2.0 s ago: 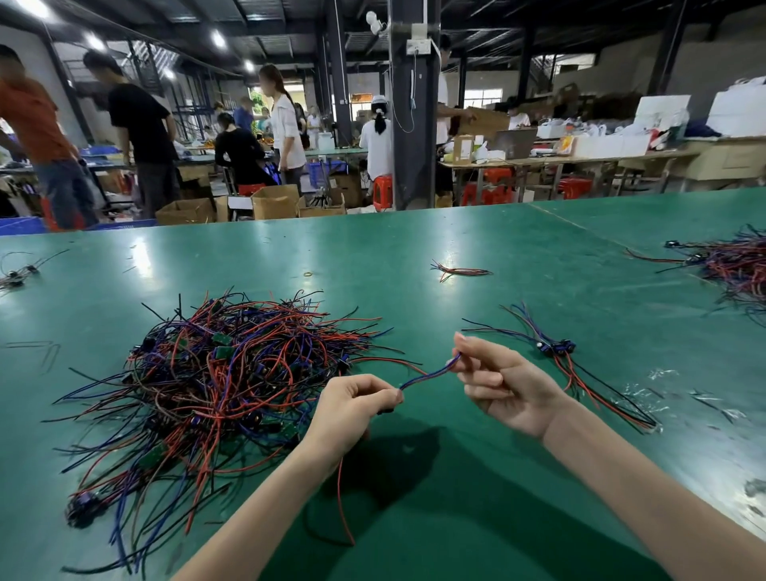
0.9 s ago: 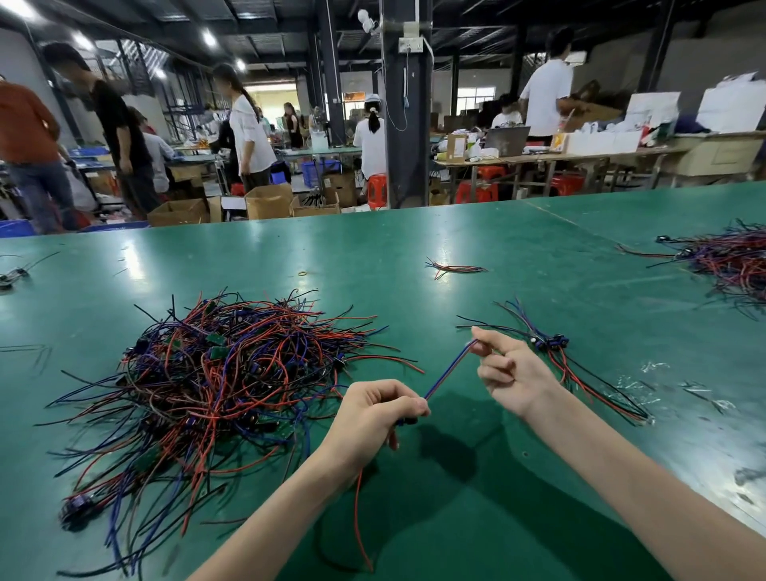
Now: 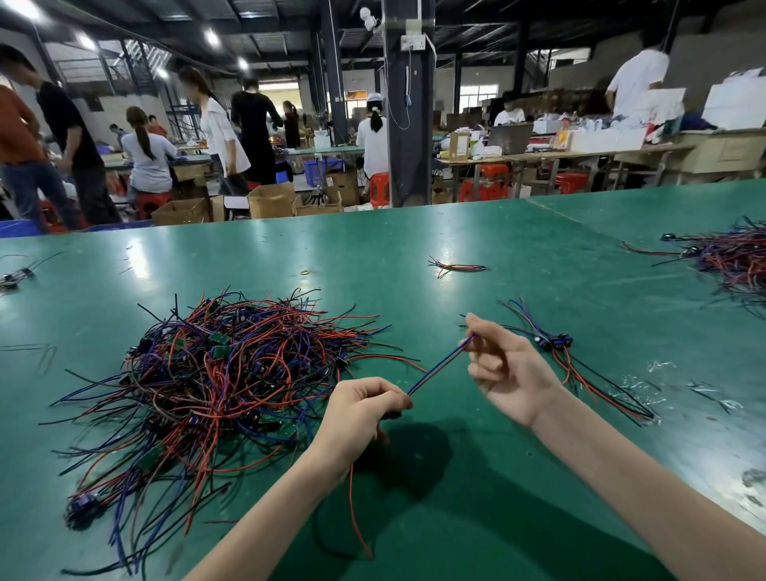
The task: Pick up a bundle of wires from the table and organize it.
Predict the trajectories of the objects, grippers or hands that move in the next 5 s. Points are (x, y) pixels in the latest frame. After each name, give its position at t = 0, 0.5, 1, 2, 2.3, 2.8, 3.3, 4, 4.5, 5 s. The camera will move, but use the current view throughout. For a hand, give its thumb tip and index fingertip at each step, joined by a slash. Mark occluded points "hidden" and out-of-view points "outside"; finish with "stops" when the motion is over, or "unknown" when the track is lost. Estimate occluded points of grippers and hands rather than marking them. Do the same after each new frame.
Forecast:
small circuit module with red, blue and black wires: (393, 413) (406, 417) (399, 412) (426, 383) (430, 380) (428, 379) (429, 371) (431, 364) (456, 351) (471, 348)
left hand: (406, 399)/(414, 408) (421, 405)/(427, 414) (412, 399)/(419, 406) (417, 400)/(430, 400) (416, 399)/(436, 399) (424, 400)/(422, 401) (409, 388)/(412, 395) (414, 392)/(429, 405) (432, 415)/(445, 422) (429, 410)/(446, 427)
right hand: (468, 323)/(475, 335) (477, 318)/(484, 336) (468, 319)/(466, 337) (422, 371)/(416, 376) (419, 377)/(415, 381) (417, 377)/(408, 373) (411, 381)/(404, 373) (417, 384)/(413, 358) (435, 366)/(439, 343) (452, 360)/(456, 339)

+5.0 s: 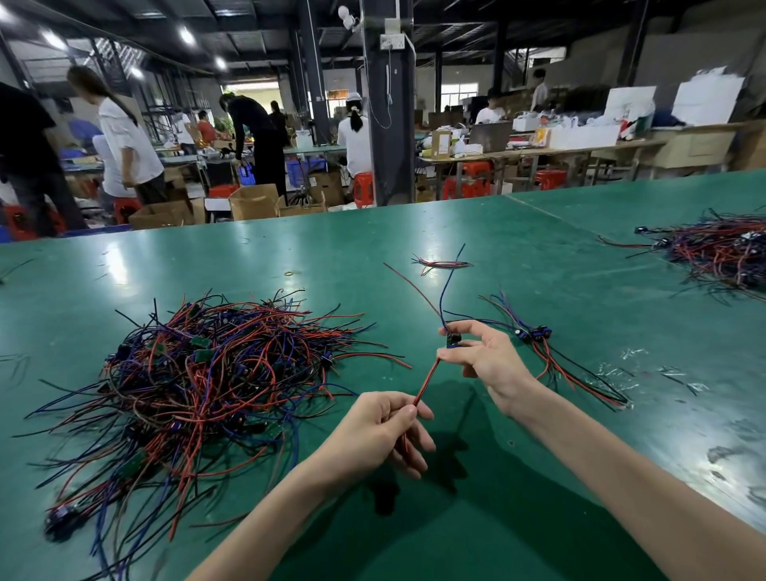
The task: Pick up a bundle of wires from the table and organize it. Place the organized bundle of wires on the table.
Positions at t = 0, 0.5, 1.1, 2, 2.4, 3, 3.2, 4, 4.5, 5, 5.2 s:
small circuit module with red, blue and black wires: (452, 341) (456, 335) (461, 335) (429, 331) (459, 322) (527, 299) (534, 314) (530, 331) hidden hidden hidden
left hand: (412, 404)/(429, 420) (409, 400)/(423, 424) (412, 406)/(433, 423) (388, 394)/(402, 416) (430, 416)/(444, 439) (459, 437)/(475, 447) (456, 435)/(472, 443) (444, 421)/(465, 427) (293, 390)/(290, 370) (300, 353)/(299, 364) (313, 351)/(307, 385)
right hand: (435, 354)/(438, 333) (439, 350)/(443, 330) (442, 351)/(447, 331) (421, 353)/(404, 338) (444, 338)/(445, 323) (534, 322)/(532, 312) (547, 331)/(542, 323) (532, 339)/(533, 335) (440, 358)/(431, 346) (438, 363)/(428, 352) (437, 365)/(427, 355)

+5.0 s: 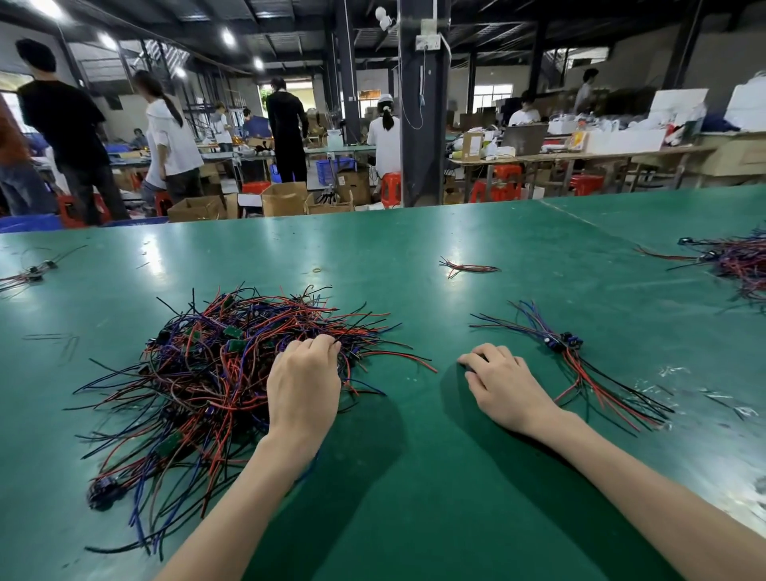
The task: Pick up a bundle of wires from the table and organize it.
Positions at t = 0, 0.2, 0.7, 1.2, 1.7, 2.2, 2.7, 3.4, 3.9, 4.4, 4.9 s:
small component with one red and one black wire: hidden hidden (363, 340) (392, 314) (420, 357) (412, 281) (409, 271) stops
single loose red wire: hidden hidden hidden hidden hidden hidden hidden hidden hidden (288, 232) (318, 254)
left hand: (330, 348)/(329, 358) (343, 347)/(335, 379) (348, 353)/(358, 343) (391, 318)/(384, 317) (411, 353)/(416, 351) (404, 314)/(392, 296) (310, 341)/(290, 339) (268, 327)/(251, 320) (266, 323)/(252, 328) (278, 239)/(280, 249) (281, 272)/(289, 270)
right hand: (465, 367)/(455, 355) (465, 369)/(454, 358) (462, 373)/(453, 361) (466, 373)/(456, 363) (449, 383)/(433, 376) (450, 390)/(433, 391) (450, 386)/(433, 391) (447, 387)/(429, 396) stops

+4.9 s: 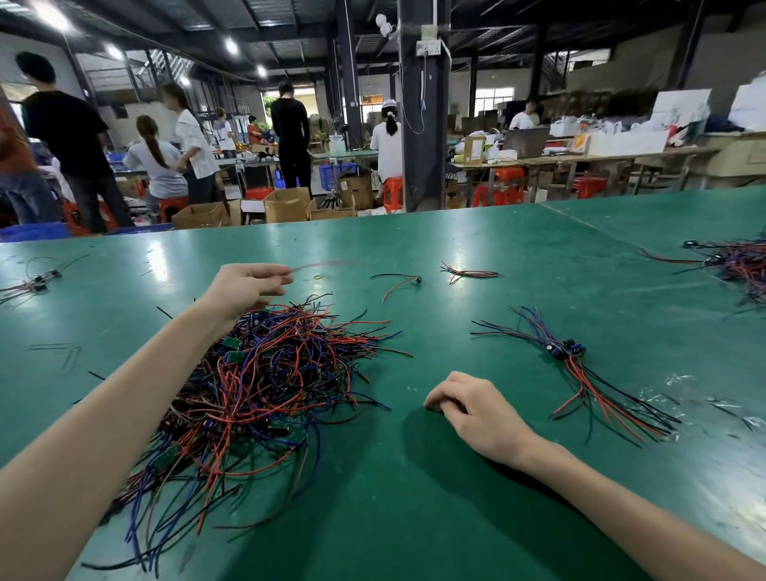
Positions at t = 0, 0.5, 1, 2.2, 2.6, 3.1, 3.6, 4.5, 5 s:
single loose red wire: (314, 265) (412, 346) stops
small circuit module with red, blue and black wires: hidden hidden hidden (426, 387) (431, 395) (438, 421) (439, 428) (436, 437) (432, 441)
left hand: (278, 282)/(287, 279) (282, 326)/(271, 325) (223, 338)/(235, 345) (430, 374)/(432, 379) (448, 401)/(448, 401) (445, 408)/(446, 406) (446, 415)/(449, 415) (449, 419)/(453, 426) (448, 423)/(448, 430)
right hand: (443, 399)/(425, 410) (447, 397)/(429, 406) (442, 398)/(424, 406) (429, 374)/(423, 369) (437, 371)/(444, 385) (439, 380)/(435, 380) (438, 379)/(435, 375) (474, 348)/(473, 354) (486, 342)/(476, 340)

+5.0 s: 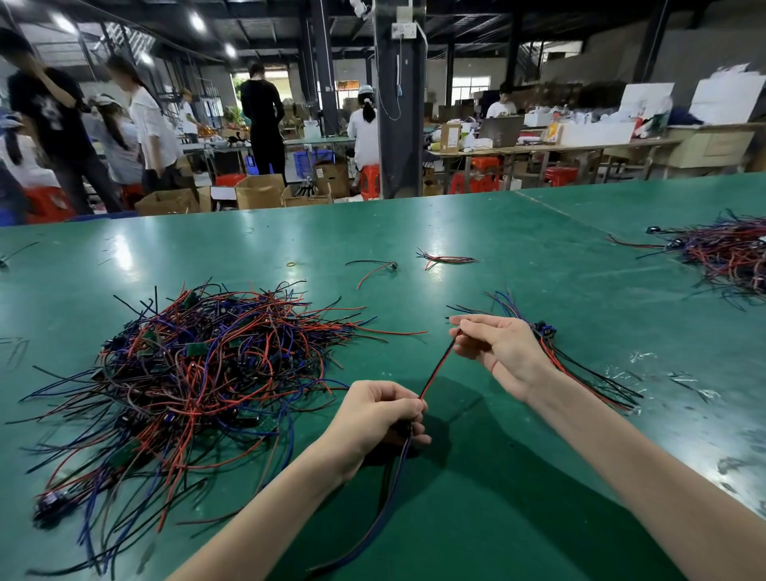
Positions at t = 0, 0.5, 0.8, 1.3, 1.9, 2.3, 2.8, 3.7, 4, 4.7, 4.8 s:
small circuit module with red, blue and black wires: (406, 426) (406, 427) (410, 429) (412, 433) (413, 432) (414, 435) (415, 434) (417, 436) (406, 428) (379, 390) (378, 387)
left hand: (422, 408)/(422, 415) (422, 410)/(424, 416) (425, 411)/(427, 417) (424, 415)/(429, 420) (426, 416)/(427, 417) (428, 418)/(429, 421) (428, 419)/(429, 420) (432, 417)/(433, 419) (422, 409)/(420, 414) (386, 363)/(393, 362) (384, 358)/(390, 357)
right hand: (459, 326)/(450, 324) (453, 325)/(451, 328) (453, 337)/(449, 340) (453, 333)/(446, 334) (447, 331)/(458, 337) (447, 331)/(455, 336) (450, 333)/(453, 335) (452, 324)/(458, 331) (454, 317)/(457, 327) (382, 407)/(391, 415) (378, 408)/(387, 415)

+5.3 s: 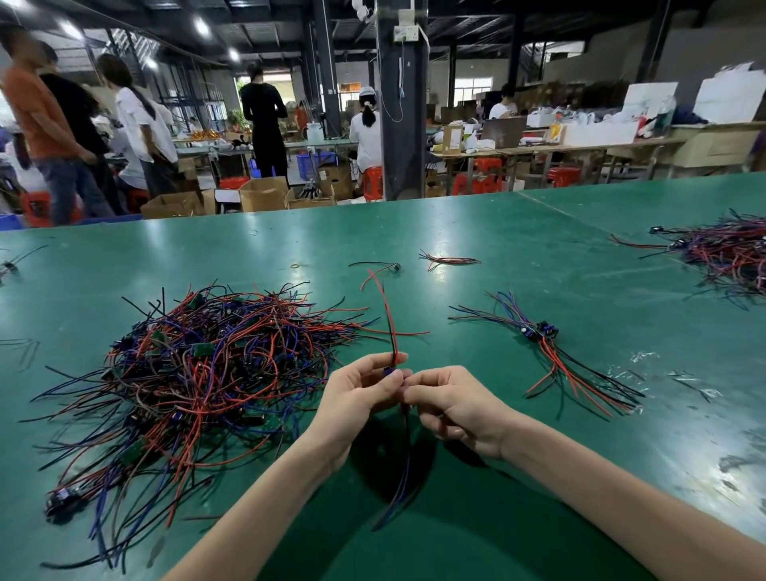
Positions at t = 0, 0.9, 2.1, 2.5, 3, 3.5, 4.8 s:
small circuit module with red, blue and black wires: (391, 375) (369, 367) (334, 344) (327, 336) (326, 339) (343, 353) (328, 340)
left hand: (401, 375)/(407, 358) (386, 379)/(383, 356) (350, 355)/(343, 335) (345, 345)/(337, 327) (346, 348)/(336, 329) (361, 362)/(350, 342) (346, 351)/(336, 333)
right hand: (397, 395)/(400, 399) (387, 427)/(392, 432) (393, 441)/(388, 437) (390, 446)/(382, 440) (378, 446)/(364, 436) (383, 426)/(363, 421) (399, 445)/(395, 435)

